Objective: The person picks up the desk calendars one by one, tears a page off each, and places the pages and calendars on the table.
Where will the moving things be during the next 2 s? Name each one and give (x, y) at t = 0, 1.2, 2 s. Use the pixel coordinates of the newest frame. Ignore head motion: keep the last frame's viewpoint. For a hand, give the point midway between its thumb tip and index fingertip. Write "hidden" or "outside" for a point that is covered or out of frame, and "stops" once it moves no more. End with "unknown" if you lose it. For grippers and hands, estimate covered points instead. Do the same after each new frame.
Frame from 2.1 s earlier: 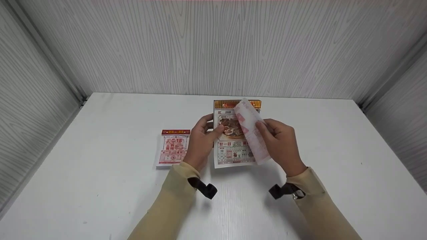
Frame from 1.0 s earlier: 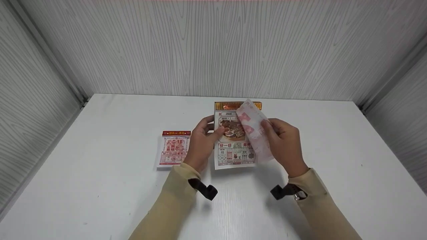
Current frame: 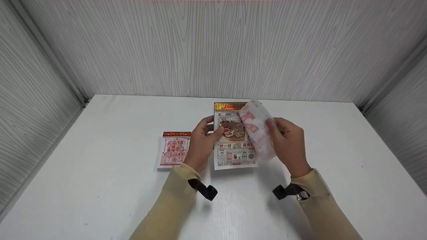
calendar page with red 7: (257, 129) (260, 129) (266, 128)
right hand: (262, 118) (266, 117) (273, 117)

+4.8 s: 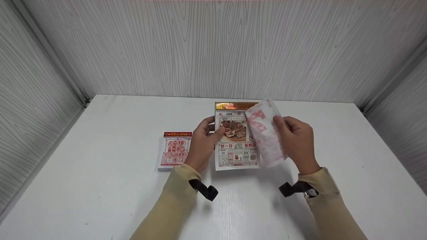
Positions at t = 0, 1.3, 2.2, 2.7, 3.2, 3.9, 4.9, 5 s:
calendar page with red 7: (267, 133) (271, 131) (277, 126) (283, 121) (288, 119) (291, 121) (298, 130) (300, 127)
right hand: (270, 118) (278, 115) (286, 112) (293, 110) (299, 108) (304, 109) (310, 117) (312, 118)

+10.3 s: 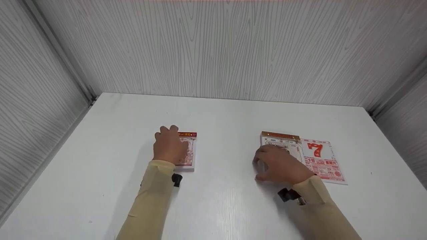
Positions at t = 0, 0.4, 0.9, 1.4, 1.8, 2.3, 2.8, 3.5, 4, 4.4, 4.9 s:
large tear-off calendar with gold header: (284, 149) (295, 148) (297, 156) stops
small tear-off calendar with red header: (186, 152) (184, 151) (185, 152) (204, 156) (229, 165) (233, 166) (233, 167) (233, 167) (233, 164) (234, 160) (239, 149)
left hand: (178, 132) (168, 136) (172, 139) (192, 142) (214, 151) (218, 156) (220, 156) (218, 157) (217, 154) (216, 147) (219, 132)
right hand: (253, 169) (260, 162) (256, 156) (251, 158) (248, 158) (243, 161) (243, 161) (243, 159) (243, 152) (244, 145) (252, 136)

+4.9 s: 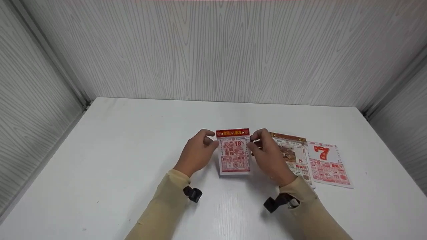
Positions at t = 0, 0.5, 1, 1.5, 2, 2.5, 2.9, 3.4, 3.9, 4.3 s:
small tear-off calendar with red header: (234, 152) (235, 147) (233, 149) (225, 145) (229, 142) stops
left hand: (214, 135) (217, 128) (219, 128) (211, 126) (214, 123) (212, 122) (212, 123) (213, 123) (213, 126) (216, 129)
right hand: (247, 139) (250, 134) (247, 136) (230, 145) (221, 158) (224, 158) (226, 157) (228, 158) (227, 158) (233, 148)

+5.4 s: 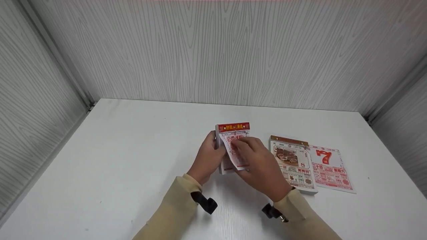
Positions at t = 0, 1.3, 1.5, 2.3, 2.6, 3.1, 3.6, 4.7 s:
small tear-off calendar with red header: (232, 147) (235, 150) (236, 151) stops
right hand: (231, 149) (235, 144) (236, 144) (239, 146) (239, 145) (241, 143) (243, 141) (250, 144)

